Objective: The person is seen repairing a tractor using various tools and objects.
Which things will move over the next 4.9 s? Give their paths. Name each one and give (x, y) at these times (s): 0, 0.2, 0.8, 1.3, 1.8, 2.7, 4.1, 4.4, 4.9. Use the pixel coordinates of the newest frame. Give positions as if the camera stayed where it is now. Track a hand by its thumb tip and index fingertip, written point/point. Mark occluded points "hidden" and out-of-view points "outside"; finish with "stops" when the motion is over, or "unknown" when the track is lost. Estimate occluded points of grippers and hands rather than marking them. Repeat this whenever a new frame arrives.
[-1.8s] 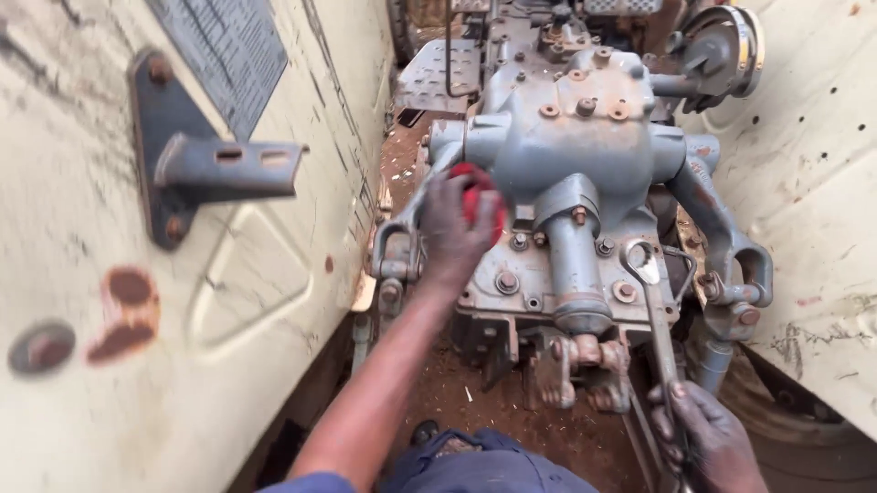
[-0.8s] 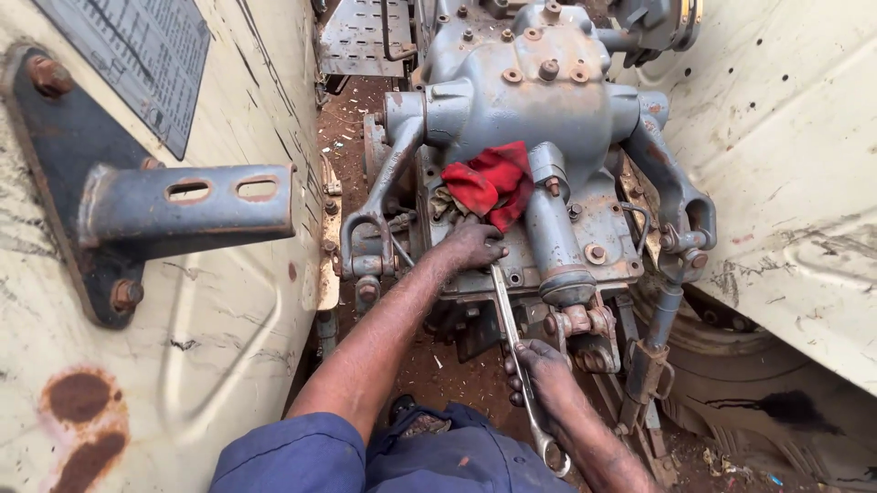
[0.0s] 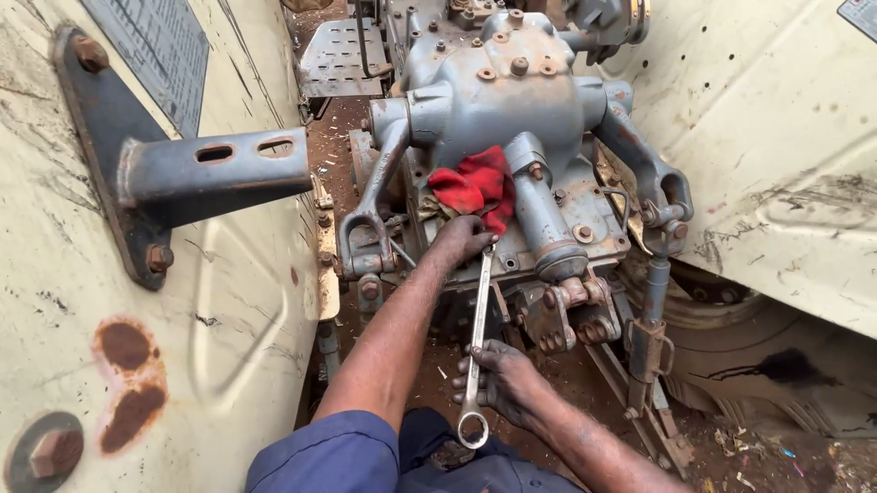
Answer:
long steel ring spanner: (478, 340) (458, 337) (467, 325) (459, 332) (465, 326) (477, 326) (530, 332) (505, 267) (497, 339)
right hand: (474, 348)/(466, 351) (455, 352)/(446, 353) (432, 371)/(448, 319) (263, 458)/(265, 419) (382, 304)/(383, 290) (481, 340)/(486, 334) (477, 404)/(492, 403) (462, 321)/(469, 294) (488, 274)/(480, 285)

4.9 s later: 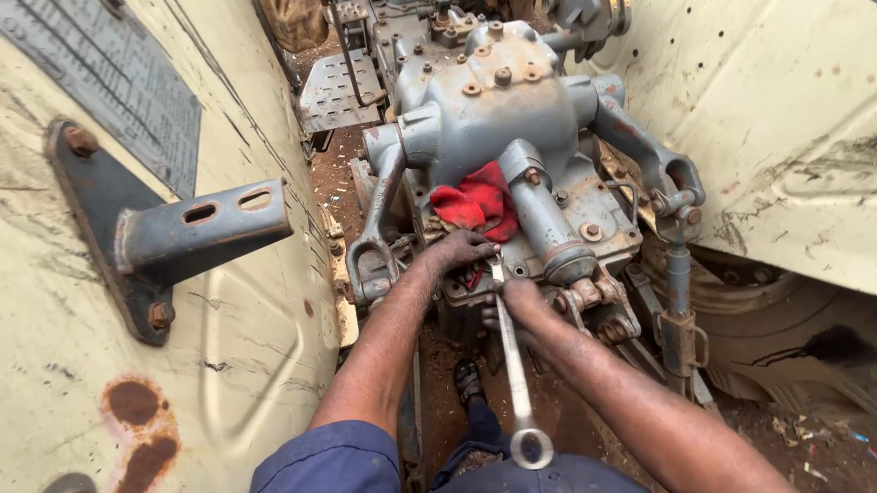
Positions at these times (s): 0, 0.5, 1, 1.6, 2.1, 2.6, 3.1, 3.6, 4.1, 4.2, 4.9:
long steel ring spanner: (513, 353) (508, 353) (480, 348) (435, 330) (480, 346) (542, 336) (620, 197) (543, 152) (544, 165) (543, 151) (559, 126)
red and tan rag: (473, 203) (462, 193) (464, 199) (443, 208) stops
oil dipstick with hex cap: (487, 260) (485, 265) (485, 265) (485, 265) (485, 265) (485, 265) (483, 247) stops
left hand: (497, 248)/(491, 255) (495, 259)/(465, 210) (476, 226)/(465, 199) (483, 245)/(482, 242) (489, 248)/(480, 248) (485, 244)/(478, 246) (489, 260)/(484, 241) (492, 260)/(482, 243) stops
right hand: (494, 288)/(489, 299) (493, 288)/(477, 290) (492, 284)/(483, 289) (474, 277)/(454, 278) (484, 285)/(475, 289) (522, 280)/(508, 288) (605, 184)/(602, 181) (536, 145)/(530, 130) (538, 146)/(535, 139) (533, 147)/(535, 141) (532, 86)/(532, 75)

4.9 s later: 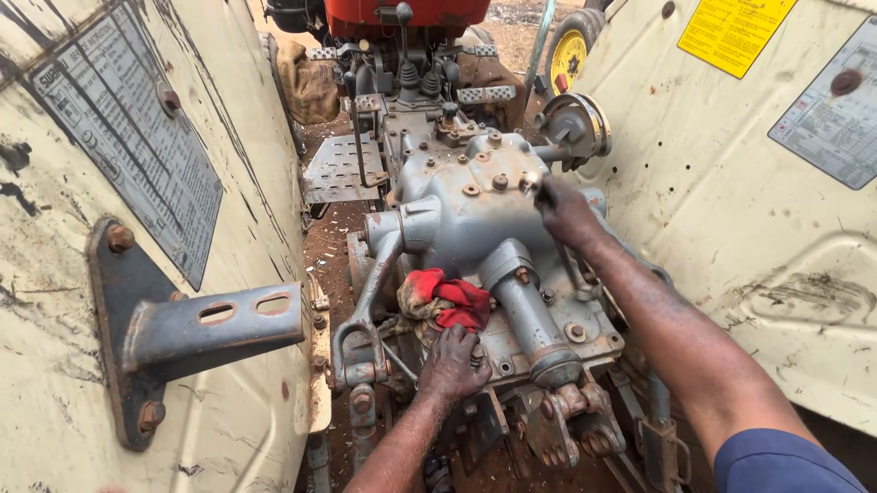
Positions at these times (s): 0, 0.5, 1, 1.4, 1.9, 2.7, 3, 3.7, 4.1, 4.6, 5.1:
long steel ring spanner: (559, 240) (544, 225) (526, 242) (532, 254) stops
oil dipstick with hex cap: (477, 352) (478, 350) (479, 349) (479, 357) (479, 359) (478, 369) (477, 368) (475, 362) (475, 364) (473, 366) (474, 373)
left hand: (483, 361)/(473, 340) (485, 363)/(475, 341) (487, 359)/(477, 335) (487, 369)/(475, 343) (474, 363)/(461, 325) (476, 362)/(469, 340) (473, 362)/(469, 339) (473, 364)/(469, 338) (479, 365)/(469, 340) (471, 358)/(468, 340) (459, 357)/(467, 342)
right hand: (536, 203)/(536, 192) (539, 185)/(546, 175) (518, 239)/(533, 238) (495, 333)/(507, 312) (478, 366)/(485, 355) (480, 372)/(470, 354) (481, 372)/(467, 351) (478, 370)/(468, 349) (485, 375)/(468, 348) (482, 376)/(470, 356) (478, 377)/(468, 356)

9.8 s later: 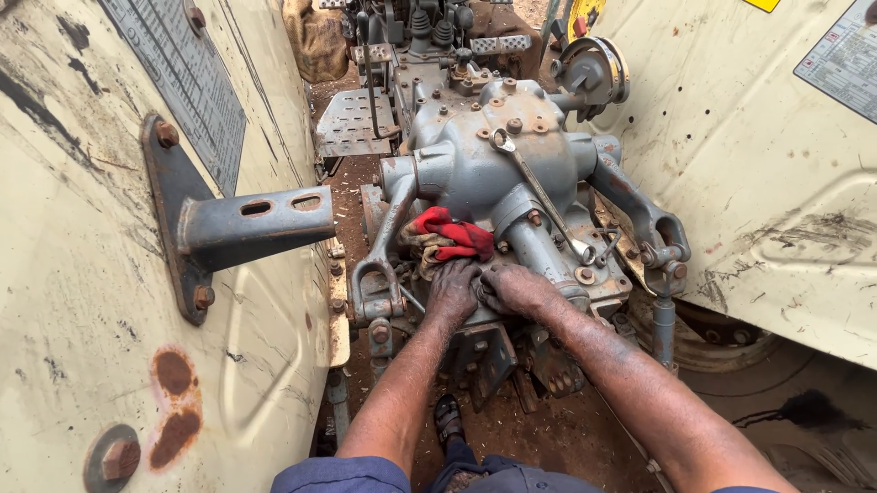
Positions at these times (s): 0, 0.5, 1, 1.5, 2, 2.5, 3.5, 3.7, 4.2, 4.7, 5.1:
oil dipstick with hex cap: (481, 286) (482, 286) (485, 288) (486, 288) (486, 289) (486, 289) (486, 291) (488, 292) (513, 265) (560, 275) (609, 312)
right hand: (490, 297)/(481, 275) (490, 299)/(477, 274) (491, 301)/(477, 273) (494, 297)/(478, 270) (492, 303)/(479, 271) (492, 302)/(479, 270) (496, 307)/(476, 275) (495, 305)/(481, 278) (531, 249)/(530, 229) (618, 254)/(625, 239) (704, 305)/(704, 300)

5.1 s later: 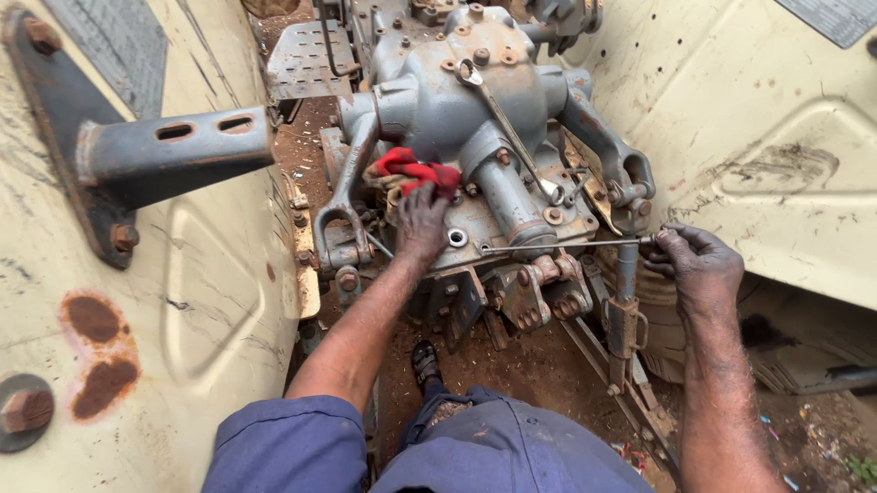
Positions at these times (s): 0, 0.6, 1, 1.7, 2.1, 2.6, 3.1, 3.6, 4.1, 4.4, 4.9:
red and tan rag: (411, 178) (442, 191) (582, 229) (551, 193) (422, 95) (565, 278) (579, 269) (580, 263) (606, 291) (601, 295) (602, 301)
oil dipstick with hex cap: (573, 245) (571, 234) (520, 149) (554, 269) (515, 248) (559, 223) (545, 196) (538, 188) (547, 205) (532, 213) (521, 207)
left hand: (443, 220)/(444, 203) (424, 178)/(425, 180) (527, 204)/(555, 207) (535, 198)/(556, 185) (415, 103)/(434, 85) (539, 250)/(541, 235) (564, 248)/(578, 238) (567, 246)/(578, 233) (615, 306)/(620, 285) (605, 314)/(611, 299) (603, 328)/(610, 304)
right hand: (663, 233)/(664, 229) (662, 250)/(650, 255) (607, 233)/(593, 231) (576, 273)/(562, 269) (576, 317)/(565, 318) (601, 322)/(598, 316) (588, 328)/(610, 283) (596, 316)/(615, 287) (601, 316)/(641, 293) (612, 322)/(638, 300) (657, 308)/(612, 281)

